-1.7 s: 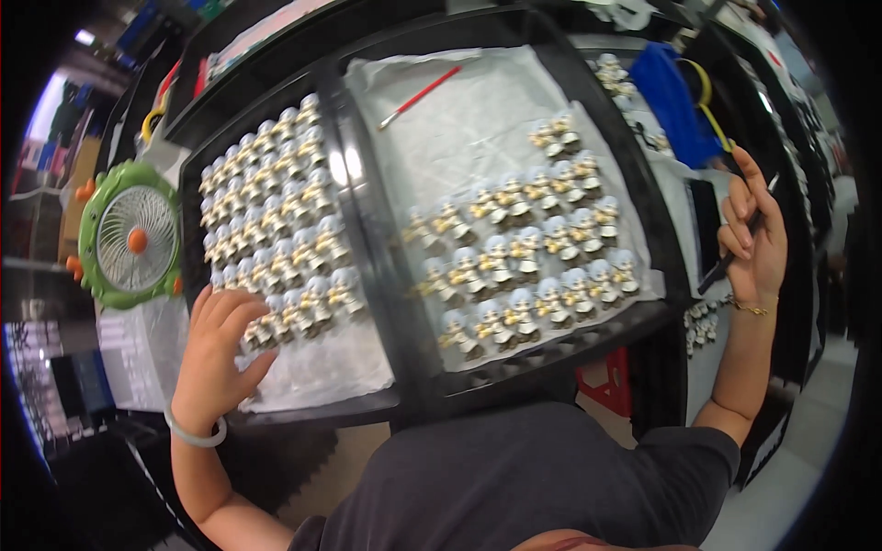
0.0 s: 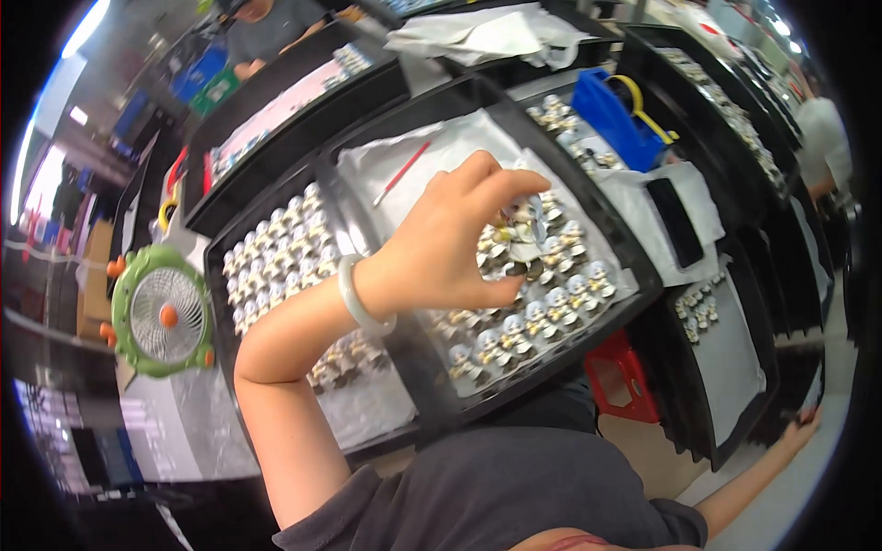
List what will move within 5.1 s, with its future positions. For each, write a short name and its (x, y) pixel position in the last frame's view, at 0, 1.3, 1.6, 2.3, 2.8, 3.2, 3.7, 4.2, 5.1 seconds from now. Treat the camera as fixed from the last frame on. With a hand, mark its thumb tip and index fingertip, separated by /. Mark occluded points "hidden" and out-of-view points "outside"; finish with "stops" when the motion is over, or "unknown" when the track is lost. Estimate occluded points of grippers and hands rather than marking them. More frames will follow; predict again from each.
black pen-like tool: hidden (553, 205) (561, 155) (546, 170) (462, 279) (476, 271) (479, 265) (481, 265) (489, 205)
blue-haired figurine in white dress: (518, 237) (293, 420) (295, 419) (299, 414) (299, 414) (299, 414) (299, 414) (299, 414) hidden
blue-haired figurine in white dress: (550, 209) (550, 209) (550, 209) (388, 238) (368, 326) (346, 317) (352, 326) (346, 338) hidden
left hand: (493, 265)/(522, 183) (297, 424)/(291, 382) (483, 210)/(484, 194) (369, 233)/(397, 202) (380, 352)/(356, 291) (350, 335)/(348, 290) (360, 347)/(350, 291) (359, 352)/(335, 297) (351, 363)/(357, 327)

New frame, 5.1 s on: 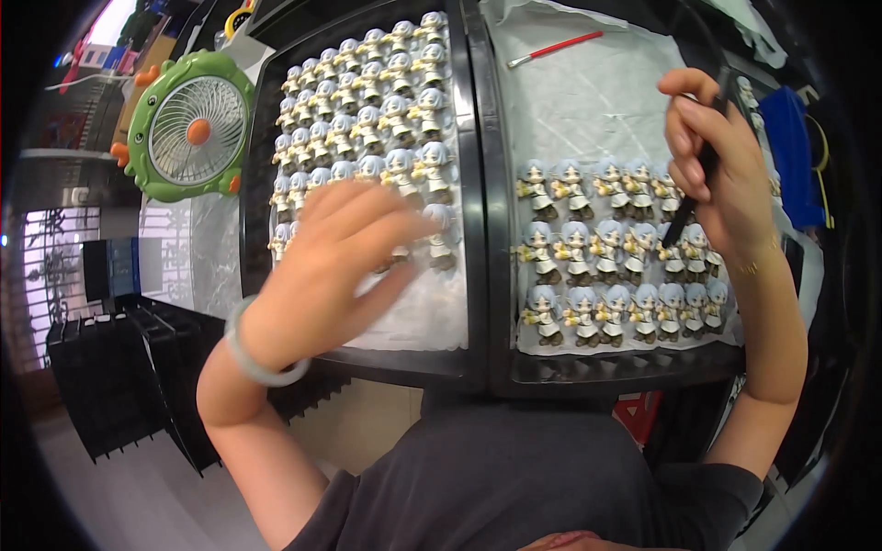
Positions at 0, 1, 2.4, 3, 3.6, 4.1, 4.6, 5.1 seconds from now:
black pen-like tool: (700, 165) (683, 180) (678, 186) (687, 148) (686, 168) (648, 221) (637, 255) (643, 241)
blue-haired figurine in white dress: (537, 190) (477, 226) (343, 302) stops
blue-haired figurine in white dress: (573, 190) (573, 190) (573, 190) (580, 199) (535, 211) (526, 253) (536, 257) (537, 242)
left hand: (400, 275)/(430, 230) (463, 312)/(497, 143) (342, 326)/(343, 267) (565, 183)/(561, 169) (517, 321)/(532, 124) (509, 297)/(543, 172) (511, 297)/(563, 189) (510, 282)/(585, 207)
right hand: (683, 102)/(656, 90) (653, 138)/(633, 131) (659, 132)/(631, 127) (667, 96)/(646, 87) (650, 136)/(632, 131) (608, 227)/(571, 199) (593, 290)/(550, 225) (598, 283)/(561, 218)

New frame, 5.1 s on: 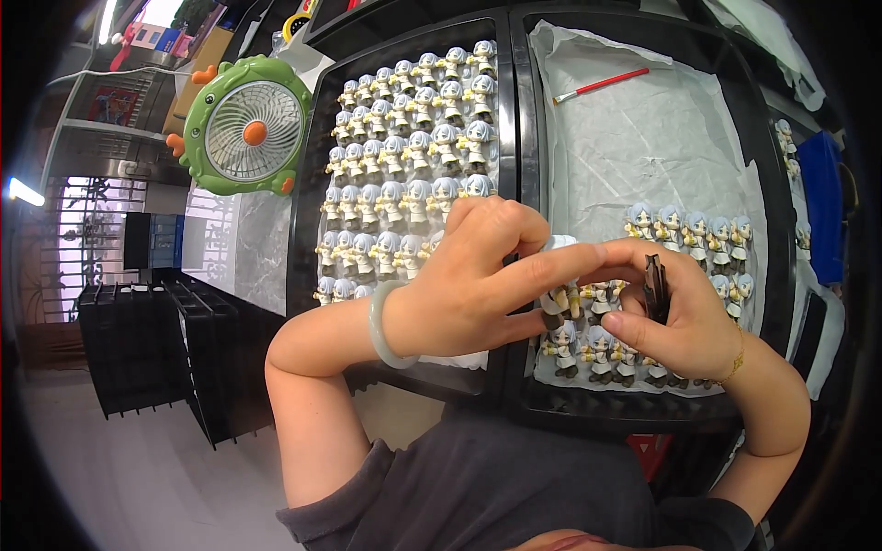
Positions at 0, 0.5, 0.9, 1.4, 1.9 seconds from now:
blue-haired figurine in white dress: (560, 282) (574, 310) (571, 308) (563, 315) (588, 327)
left hand: (533, 314)/(602, 259) (567, 374)/(604, 248) (569, 371)/(598, 238) (560, 378)/(588, 258) (564, 395)/(600, 273)
right hand: (609, 326)/(585, 263) (601, 320)/(600, 298) (602, 324)/(601, 297) (652, 289)/(649, 264) (610, 339)/(664, 298)

